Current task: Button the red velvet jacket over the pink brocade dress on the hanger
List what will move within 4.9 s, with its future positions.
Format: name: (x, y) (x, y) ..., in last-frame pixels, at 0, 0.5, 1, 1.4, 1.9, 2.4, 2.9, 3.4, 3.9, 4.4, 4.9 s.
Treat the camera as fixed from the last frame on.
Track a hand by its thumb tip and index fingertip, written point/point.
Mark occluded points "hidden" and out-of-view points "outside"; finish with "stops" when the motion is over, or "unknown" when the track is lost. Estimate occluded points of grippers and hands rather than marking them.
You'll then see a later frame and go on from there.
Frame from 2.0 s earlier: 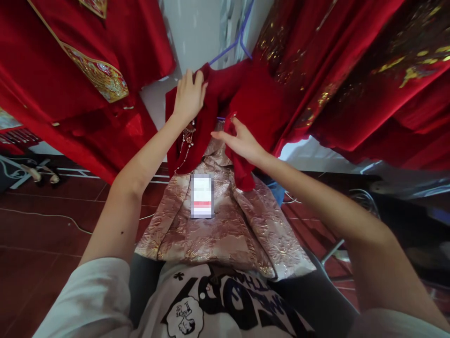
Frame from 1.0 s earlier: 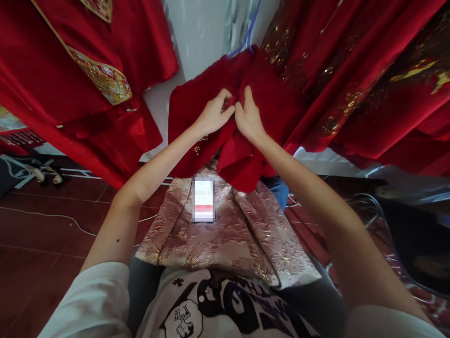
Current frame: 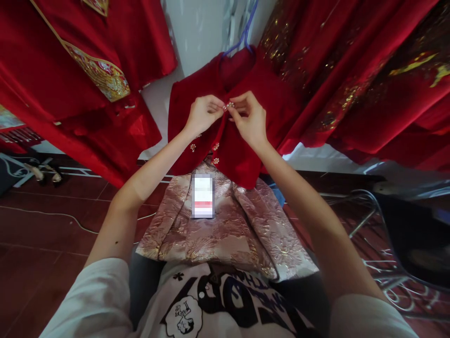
left hand: (224, 112)/(223, 108) (223, 111)/(222, 106) (227, 110)/(221, 108) (220, 113)/(222, 109) (221, 115)/(221, 114) (227, 124)/(227, 116) (191, 146)/(195, 138) (199, 166)/(198, 155) (192, 159)/(194, 159) (191, 154)/(187, 156) (203, 164)/(204, 165)
right hand: (223, 104)/(225, 96) (221, 104)/(223, 100) (222, 105)/(225, 103) (221, 105)/(224, 104) (218, 108)/(225, 104) (217, 115)/(225, 102) (246, 147)/(247, 137) (250, 139)/(234, 139) (248, 145)/(233, 139) (249, 146)/(234, 140) (239, 141)/(230, 136)

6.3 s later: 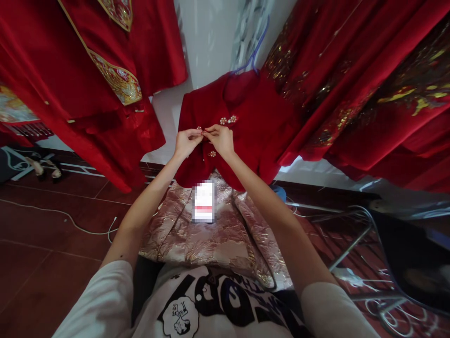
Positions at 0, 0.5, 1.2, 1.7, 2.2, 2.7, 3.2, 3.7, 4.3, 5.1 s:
left hand: (202, 137)/(202, 133) (201, 137)/(201, 135) (205, 165)/(203, 158) (207, 164)/(209, 163) (209, 163)/(208, 159) (204, 162)/(207, 160) (195, 155)/(202, 156) (208, 163)/(208, 163) (212, 162)/(213, 163) (209, 134)/(208, 135)
right hand: (202, 133)/(204, 132) (206, 134)/(206, 133) (216, 163)/(216, 160) (218, 163)/(222, 161) (213, 161)/(206, 159) (212, 161)/(206, 153) (228, 158)/(220, 153) (214, 163)/(212, 158) (214, 162)/(216, 158) (223, 161)/(227, 156)

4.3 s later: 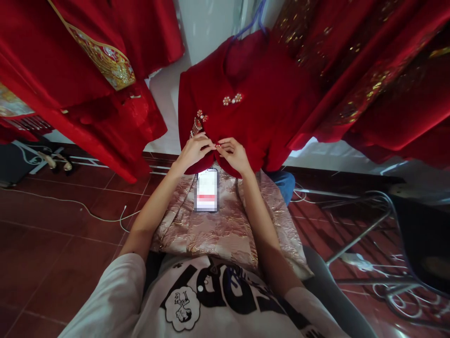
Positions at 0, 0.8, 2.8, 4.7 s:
red velvet jacket: (236, 109) (235, 110) (236, 97) (269, 174)
pink brocade dress: (226, 216) (226, 216) (226, 216) (228, 198)
left hand: (213, 148)/(214, 150) (208, 117)/(207, 119) (218, 106)/(216, 107) (184, 58)/(182, 79)
right hand: (215, 148)/(218, 144) (224, 147)/(228, 142) (229, 94)/(248, 81) (312, 67)/(309, 65)

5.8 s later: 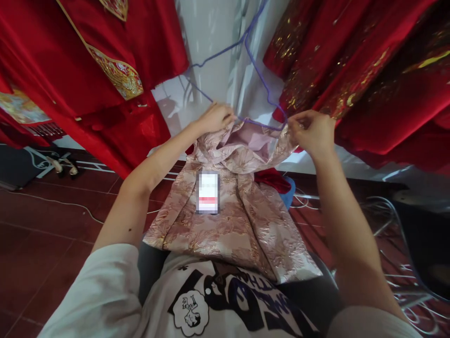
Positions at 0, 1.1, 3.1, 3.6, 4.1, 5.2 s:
red velvet jacket: (271, 180) (271, 180) (271, 180) (271, 180) (267, 176) (178, 150)
purple hanger: (240, 80) (240, 80) (259, 76) stops
left hand: (239, 118)/(233, 124) (246, 124)/(240, 131) (189, 86)/(186, 105) (201, 80)/(206, 84) (190, 140)/(188, 143) (190, 140)/(184, 112)
right hand: (290, 125)/(287, 122) (324, 116)/(318, 115) (302, 85)/(306, 77) (300, 86)/(303, 77) (299, 84)/(302, 79) (293, 84)/(302, 79)

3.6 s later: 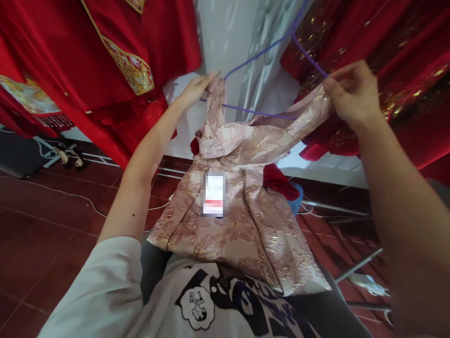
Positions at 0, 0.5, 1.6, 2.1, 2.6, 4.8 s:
red velvet jacket: (278, 181) (278, 181) (187, 148) (186, 145) (182, 152) (209, 106)
pink brocade dress: (234, 200) (236, 199) (235, 200) (236, 200) (236, 201) (235, 219)
purple hanger: (276, 75) (278, 76) (277, 75) (277, 75) (275, 72) (276, 38)
left hand: (215, 77)/(219, 81) (198, 138)/(196, 141) (199, 139)/(194, 109) (182, 122)/(183, 116) (179, 147)/(179, 137) (224, 62)/(225, 64)
right hand: (320, 88)/(325, 79) (319, 86)/(323, 81) (313, 86)/(323, 80) (311, 84)/(324, 81) (313, 90)/(319, 84) unknown

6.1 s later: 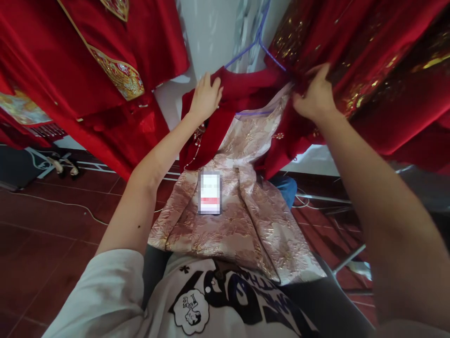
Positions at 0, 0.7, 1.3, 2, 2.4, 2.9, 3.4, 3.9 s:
red velvet jacket: (236, 101) (239, 109) (239, 115) (237, 118) stops
right hand: (297, 98)/(305, 76) (238, 94)/(243, 95) (237, 106)/(242, 103) (234, 110)/(235, 107) (232, 110)/(235, 108) stops

